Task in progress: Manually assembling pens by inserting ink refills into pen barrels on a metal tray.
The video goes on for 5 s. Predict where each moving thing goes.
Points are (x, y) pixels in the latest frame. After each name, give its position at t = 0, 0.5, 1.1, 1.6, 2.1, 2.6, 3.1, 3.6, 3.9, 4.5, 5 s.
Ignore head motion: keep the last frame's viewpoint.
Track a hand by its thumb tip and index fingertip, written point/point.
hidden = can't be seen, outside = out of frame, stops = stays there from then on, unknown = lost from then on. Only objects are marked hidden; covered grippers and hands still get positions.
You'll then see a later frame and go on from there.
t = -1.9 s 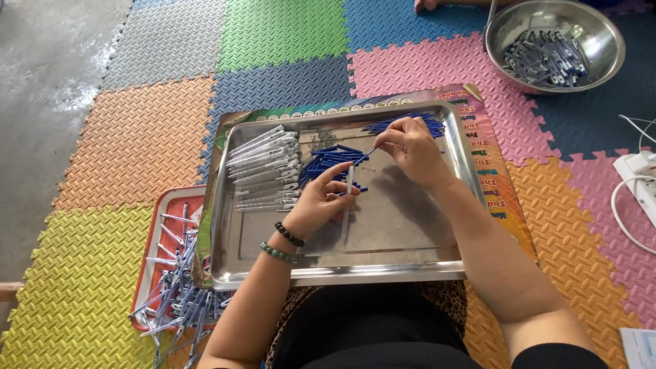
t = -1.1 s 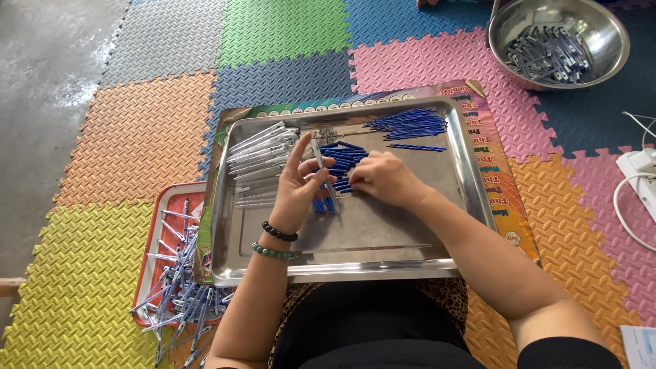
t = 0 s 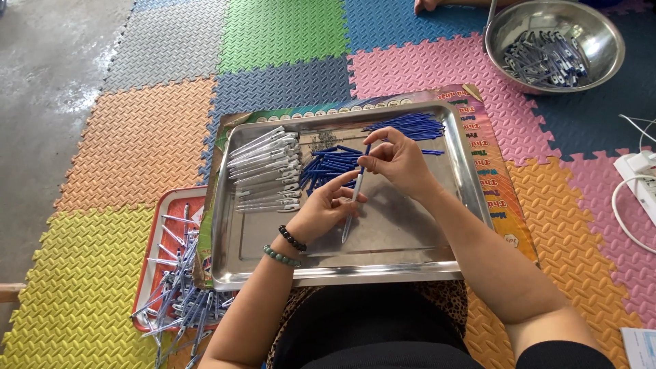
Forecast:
clear pen barrel with white clip: (353, 204) (351, 202) (349, 201) (348, 200) (346, 200) (345, 197) (171, 194) (162, 263) hidden hidden hidden
clear pen barrel with white clip: hidden hidden hidden hidden hidden hidden hidden hidden hidden (273, 206) (353, 187)
left hand: (356, 206)/(358, 171) (354, 200)/(356, 174) (351, 195)/(353, 171) (349, 194)/(352, 170) (348, 193)/(351, 171) (347, 191)/(348, 169) (185, 205)/(167, 189) (172, 264)/(166, 252) (208, 194)/(204, 182) (279, 209)/(280, 202) (350, 184)/(350, 152)
right hand: (361, 160)/(364, 143) (366, 146)/(367, 143) (362, 150)/(361, 152) (359, 159)/(358, 160) (358, 161)/(358, 163) (359, 155)/(358, 160) (367, 166)/(369, 165) (373, 170)/(372, 168) (373, 169)/(372, 167) (371, 168)/(369, 167) (371, 153)/(366, 144)

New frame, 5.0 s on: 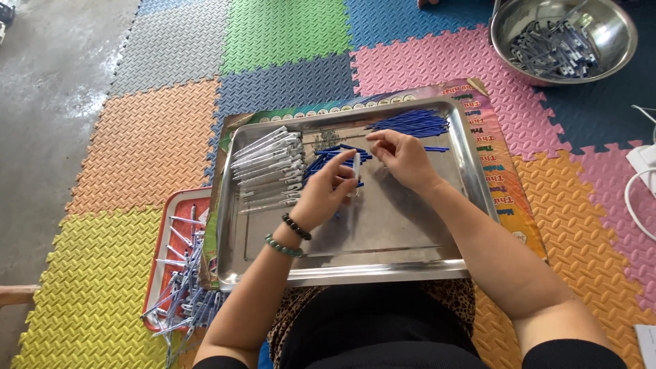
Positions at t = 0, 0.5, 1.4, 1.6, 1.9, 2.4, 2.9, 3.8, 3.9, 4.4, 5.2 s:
clear pen barrel with white clip: (356, 187) (355, 197) (355, 195) (354, 195) (351, 196) (349, 200) (351, 208) (333, 185) (333, 185) (345, 193) (355, 199)
short blue pen plunger: hidden hidden hidden hidden hidden hidden hidden (348, 186) (346, 188) (368, 150) (367, 157)
left hand: (353, 183)/(352, 151) (357, 189)/(355, 159) (354, 186)/(352, 155) (353, 186)/(349, 155) (352, 186)/(349, 156) (351, 189)/(352, 159) (353, 196)/(361, 168) (328, 171)/(325, 142) (329, 172)/(325, 141) (344, 183)/(344, 158) (356, 189)/(360, 168)
right hand: (374, 151)/(368, 142) (364, 151)/(366, 146) (392, 142)/(393, 138) (411, 149)/(412, 141) (410, 145)/(410, 141) (371, 156)/(368, 155) (369, 156)/(361, 155) (352, 180)/(353, 176) (349, 187)/(347, 183) (364, 156)/(363, 131) (368, 144)/(371, 139)

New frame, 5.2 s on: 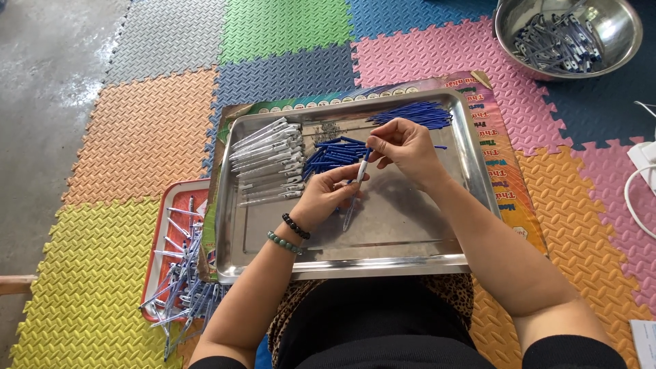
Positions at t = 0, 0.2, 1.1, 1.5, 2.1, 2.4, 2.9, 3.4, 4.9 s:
clear pen barrel with white clip: (355, 195) (355, 195) (354, 194) (351, 195) (351, 196) (351, 196) (351, 196) (353, 199) (169, 238)
left hand: (357, 185)/(360, 164) (356, 186)/(360, 163) (354, 184)/(358, 162) (353, 184)/(357, 162) (353, 184)/(356, 163) (353, 183)/(356, 162) (352, 183)/(356, 163) (353, 189)/(358, 170) (172, 240)/(173, 229)
right hand: (369, 139)/(373, 135) (369, 141)/(376, 137) (367, 149)/(367, 148) (363, 156)/(366, 157) (362, 157)/(368, 160) (363, 156)/(368, 159) (362, 157)/(366, 158) (363, 162)/(369, 162) (358, 145)/(352, 133)

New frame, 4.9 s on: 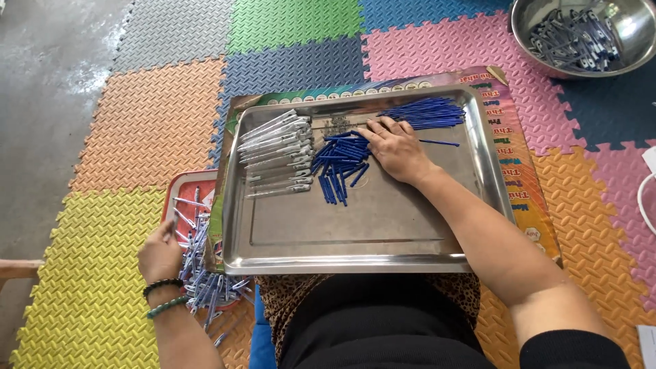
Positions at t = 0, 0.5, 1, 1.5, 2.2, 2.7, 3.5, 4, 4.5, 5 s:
clear pen barrel with white clip: (279, 192) (279, 192) (281, 186) (283, 190) (311, 161) (351, 180) (361, 198) (356, 188) (345, 183) (349, 194)
thin blue ink refill: (435, 142) (435, 142) (435, 142) (435, 142) (435, 142) (435, 142) (435, 142) (435, 142) (423, 141) (383, 138)
pile of short blue pen plungers: (340, 161) (340, 161) (340, 164) (348, 184) (370, 187) stops
pile of small metal springs: (336, 124) (336, 124) (332, 125) (342, 135) (369, 163) stops
left hand: (176, 232)/(176, 221) (180, 211)/(173, 194) (287, 193)/(288, 186) (289, 193)/(290, 188) (312, 160)/(307, 142) (352, 169)/(352, 148) (363, 192)/(362, 165) (354, 179)/(354, 155) (342, 169)/(339, 144) (349, 175)/(350, 148)
right hand: (366, 142)/(360, 129) (357, 149)/(352, 131) (326, 148)/(318, 142) (334, 169)/(337, 164) (354, 144)/(360, 144) (366, 168)/(356, 161) (366, 160)/(370, 152) (373, 147)/(371, 146) (435, 144)/(435, 139) (398, 133)/(394, 133)

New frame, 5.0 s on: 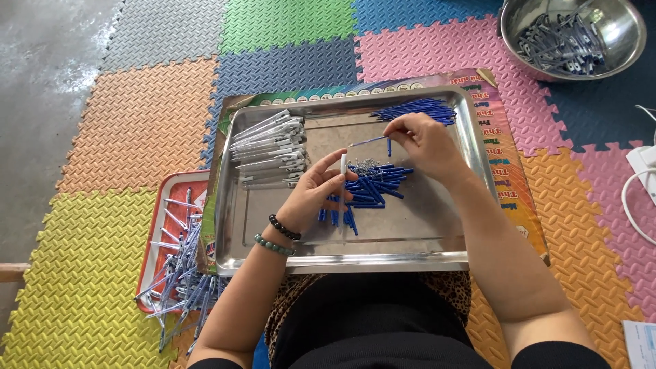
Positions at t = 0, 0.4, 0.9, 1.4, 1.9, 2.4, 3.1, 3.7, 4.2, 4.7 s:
clear pen barrel with white clip: (342, 195) (342, 197) (349, 211) (350, 208) (350, 200) stops
thin blue ink refill: (375, 139) (374, 148) (380, 149) (367, 151) hidden hidden hidden hidden hidden hidden
short blue pen plunger: (390, 147) (390, 147) (386, 145) (383, 144) (381, 143) (368, 145) (362, 155) (358, 158) hidden hidden
left hand: (342, 176)/(343, 149) (344, 180)/(348, 154) (352, 199)/(364, 173) (353, 197)/(362, 170) (348, 185)/(351, 151) (350, 188)/(357, 170) (351, 188)/(358, 175) stops
right hand: (391, 134)/(386, 134) (389, 142)/(385, 143) (379, 145)/(380, 125) (366, 150)/(370, 126) (384, 149)/(384, 135) (371, 143)/(369, 121) (364, 148)/(363, 140) (363, 151)/(361, 151) (362, 161)/(360, 160) (362, 163)/(360, 162)

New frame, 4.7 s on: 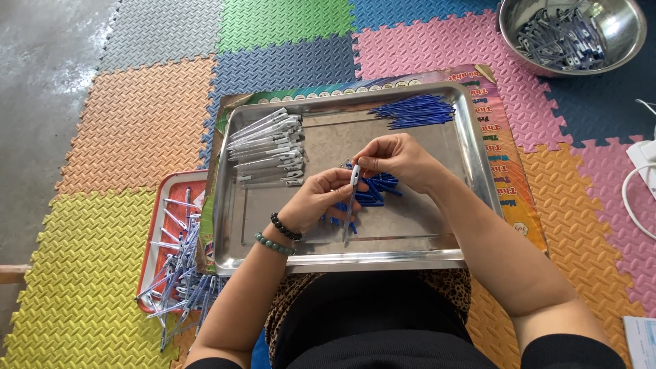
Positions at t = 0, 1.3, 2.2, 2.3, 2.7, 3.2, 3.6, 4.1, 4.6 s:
clear pen barrel with white clip: (350, 201) (155, 245) hidden hidden hidden hidden hidden hidden hidden
bunch of thin blue ink refills: (414, 110) (414, 110) (414, 110) (414, 110) (414, 110) (414, 110) (405, 121) (391, 148) (392, 146)
left hand: (348, 186)/(357, 176) (160, 239)/(149, 230) (336, 180)/(335, 162) (343, 179)/(342, 161) (342, 184)/(341, 165) (340, 181)/(338, 163) (335, 178)/(332, 159) (330, 174)/(323, 154) (327, 169)/(332, 160)
right hand: (361, 162)/(359, 161) (376, 169)/(373, 164) (368, 145)/(373, 137) (367, 146)/(373, 139) (367, 152)/(367, 148) (384, 134)/(371, 123) (401, 114)/(398, 109) (389, 142)/(392, 141) (389, 122)/(387, 121)

